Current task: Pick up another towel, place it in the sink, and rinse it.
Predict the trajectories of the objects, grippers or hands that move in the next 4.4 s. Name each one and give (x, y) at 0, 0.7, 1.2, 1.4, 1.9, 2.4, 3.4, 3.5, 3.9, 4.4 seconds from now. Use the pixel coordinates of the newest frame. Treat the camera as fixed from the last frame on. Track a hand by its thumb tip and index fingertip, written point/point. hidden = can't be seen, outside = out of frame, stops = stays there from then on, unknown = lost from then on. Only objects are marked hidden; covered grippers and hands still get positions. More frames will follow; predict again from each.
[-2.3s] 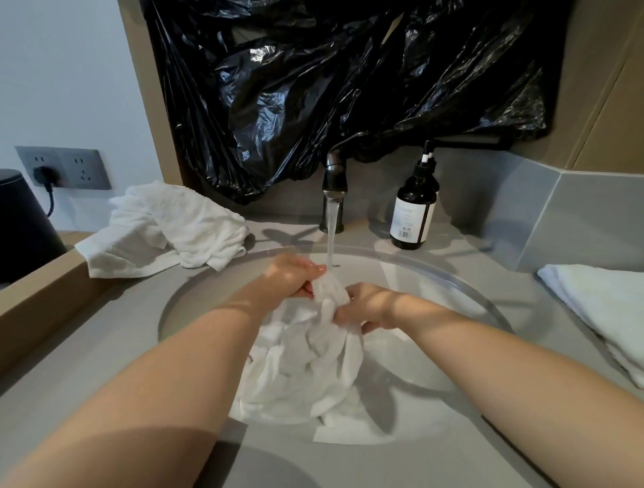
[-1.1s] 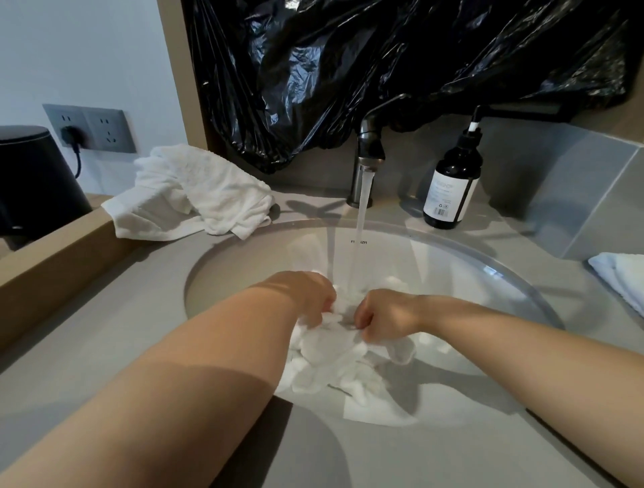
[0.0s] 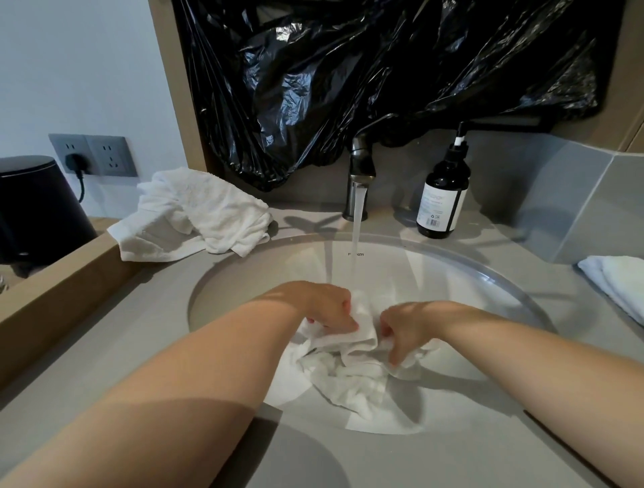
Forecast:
wet white towel: (347, 360) (360, 334) (381, 302) (384, 310) (360, 335) (365, 330) (351, 340) (355, 342) (351, 372) (351, 350)
left hand: (354, 327)/(342, 318) (382, 259)/(374, 260) (419, 282)/(401, 247) (441, 292)/(419, 263) (351, 302)/(351, 282) (387, 266)/(365, 237) (325, 292)/(323, 268) (333, 331)/(331, 285) (316, 362)/(334, 315) (332, 316)/(322, 294)
right hand: (393, 363)/(388, 343) (376, 292)/(361, 274) (426, 181)/(414, 184) (424, 172)/(422, 164) (414, 278)/(415, 285) (383, 277)/(383, 267) (382, 296)/(392, 288) (375, 319)/(388, 292) (375, 380)/(368, 331) (358, 330)/(372, 280)

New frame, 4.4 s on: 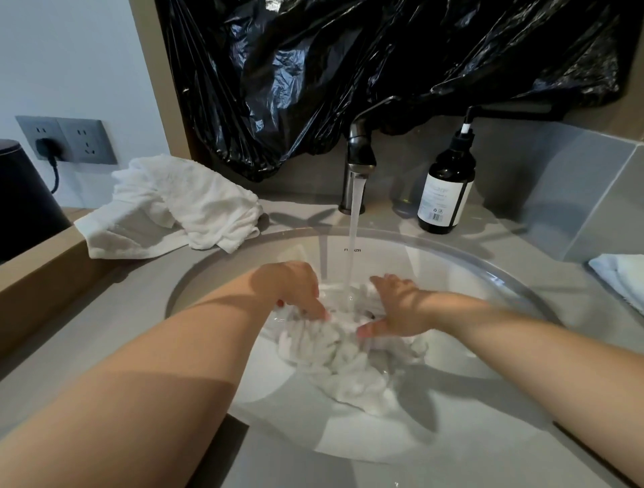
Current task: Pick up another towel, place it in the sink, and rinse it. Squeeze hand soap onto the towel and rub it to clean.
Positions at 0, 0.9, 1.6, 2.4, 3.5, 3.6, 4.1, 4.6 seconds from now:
wet white towel: (347, 352) (353, 352) (350, 349) (351, 341) (351, 356) (345, 345) (362, 356) (353, 352)
left hand: (327, 317)/(317, 292) (303, 309)/(299, 313) (332, 327)/(324, 306) (330, 318)/(331, 303) (319, 340)/(347, 316) (307, 321)/(330, 309) (332, 340)/(343, 317) (319, 255)/(335, 258)
right hand: (355, 331)/(370, 277) (376, 323)/(370, 317) (375, 339)/(373, 325) (388, 339)/(376, 310) (399, 355)/(384, 336) (409, 339)/(388, 323) (385, 284)/(377, 279) (394, 143)/(394, 148)

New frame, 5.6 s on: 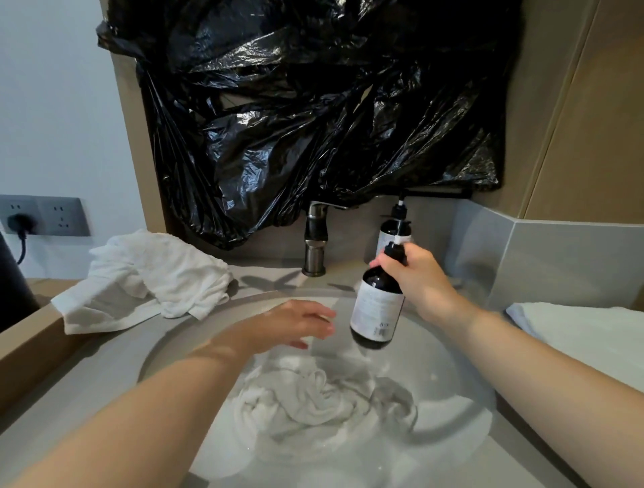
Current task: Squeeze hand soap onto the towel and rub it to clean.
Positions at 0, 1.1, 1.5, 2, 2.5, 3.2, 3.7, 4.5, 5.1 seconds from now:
dark soap pump bottle with white label: (379, 302) (289, 359) (283, 348) (263, 370) (267, 364) (250, 355) (264, 363) (307, 338) (393, 270)
left hand: (334, 328)/(337, 316) (289, 368)/(292, 341) (282, 348)/(286, 345) (268, 385)/(272, 364) (280, 375)/(278, 359) (264, 372)/(245, 357) (280, 376)/(274, 364) (331, 344)/(315, 335) (319, 355)/(315, 328)
right hand: (378, 256)/(375, 261) (357, 309)/(363, 331) (356, 309)/(360, 318) (328, 318)/(334, 335) (331, 307)/(336, 324) (315, 312)/(313, 328) (333, 318)/(339, 334) (353, 286)/(351, 313) (394, 230)/(404, 250)

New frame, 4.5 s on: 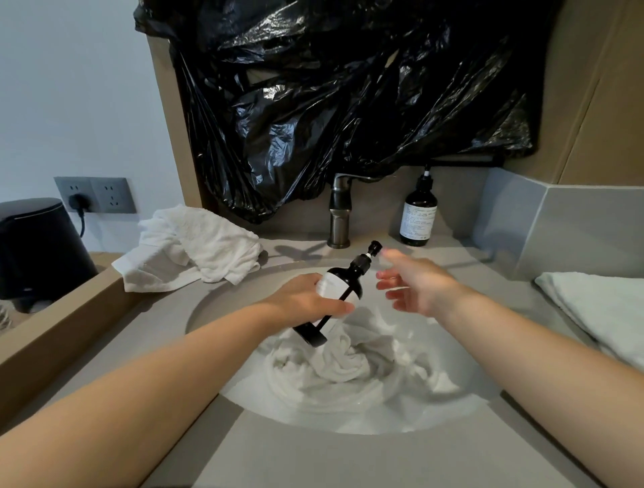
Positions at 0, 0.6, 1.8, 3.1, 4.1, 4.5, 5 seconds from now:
wet white towel: (344, 367) (344, 367) (343, 369) (339, 368) (348, 340) (357, 366) (349, 355)
dark soap pump bottle with white label: (333, 300) (417, 237) (432, 226) stops
left hand: (356, 305)/(340, 297) (344, 318)/(341, 295) (314, 378)/(327, 329) (336, 342)/(325, 349) (349, 280)/(357, 295) (344, 334)/(349, 311) (320, 358)/(327, 330)
right hand: (377, 253)/(375, 279) (419, 198)/(428, 216) (372, 341)/(378, 334) (368, 344)/(380, 351) (365, 280)/(363, 294) (377, 335)/(389, 332) (364, 332)/(370, 329)

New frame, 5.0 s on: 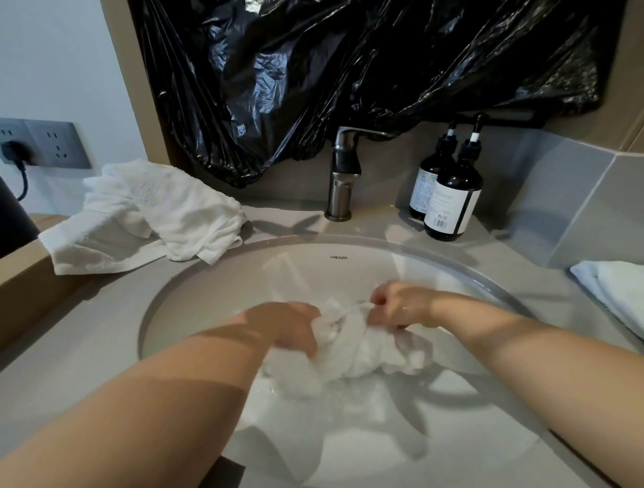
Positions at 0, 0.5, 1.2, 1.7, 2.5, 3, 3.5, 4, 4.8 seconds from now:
wet white towel: (347, 350) (338, 316) (342, 379) (348, 299) (348, 366) (350, 376) (355, 347) (364, 330) (366, 352)
left hand: (313, 349)/(321, 315) (346, 245)/(349, 266) (314, 406)/(327, 332) (331, 256)/(335, 282) (320, 377)/(322, 341) (313, 362)/(301, 340) (329, 305)/(335, 289) (328, 314)/(340, 265) (354, 296)/(349, 296)
right hand: (365, 322)/(371, 319) (348, 237)/(351, 261) (373, 416)/(352, 346) (358, 256)/(373, 243) (358, 352)/(355, 320) (336, 339)/(353, 320) (365, 316)/(358, 307) (370, 249)/(366, 260) (363, 332)/(346, 299)

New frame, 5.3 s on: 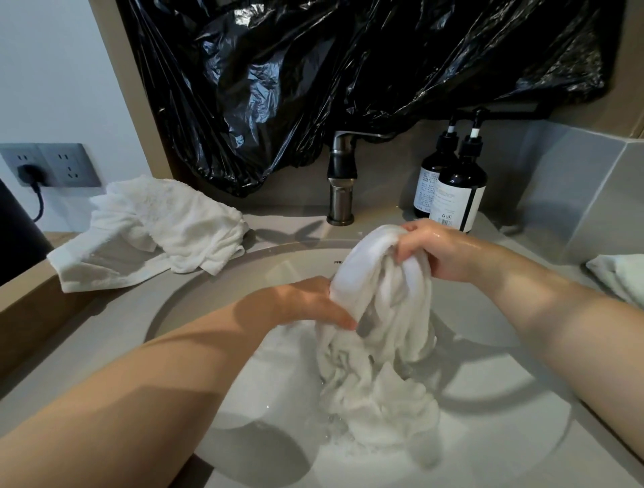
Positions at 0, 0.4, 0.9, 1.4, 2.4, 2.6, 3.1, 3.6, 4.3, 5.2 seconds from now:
wet white towel: (380, 337) (366, 339) (371, 297) (345, 221) (366, 402) (359, 381) (356, 361) (355, 399) (339, 336) (357, 355)
left hand: (360, 331)/(357, 310) (348, 284)/(355, 274) (350, 287)/(345, 255) (354, 286)/(353, 243) (314, 369)/(319, 335) (312, 308)/(310, 312) (349, 267)/(358, 285) (315, 360)/(330, 333) (325, 272)/(335, 283) (335, 354)/(341, 343)
right hand: (399, 264)/(377, 258) (371, 305)/(359, 282) (363, 227)/(357, 217) (344, 50)/(327, 48) (367, 374)/(358, 355) (360, 316)/(370, 330) (357, 261)/(371, 288) (367, 365)/(350, 335) (351, 249)/(360, 261) (357, 297)/(353, 310)

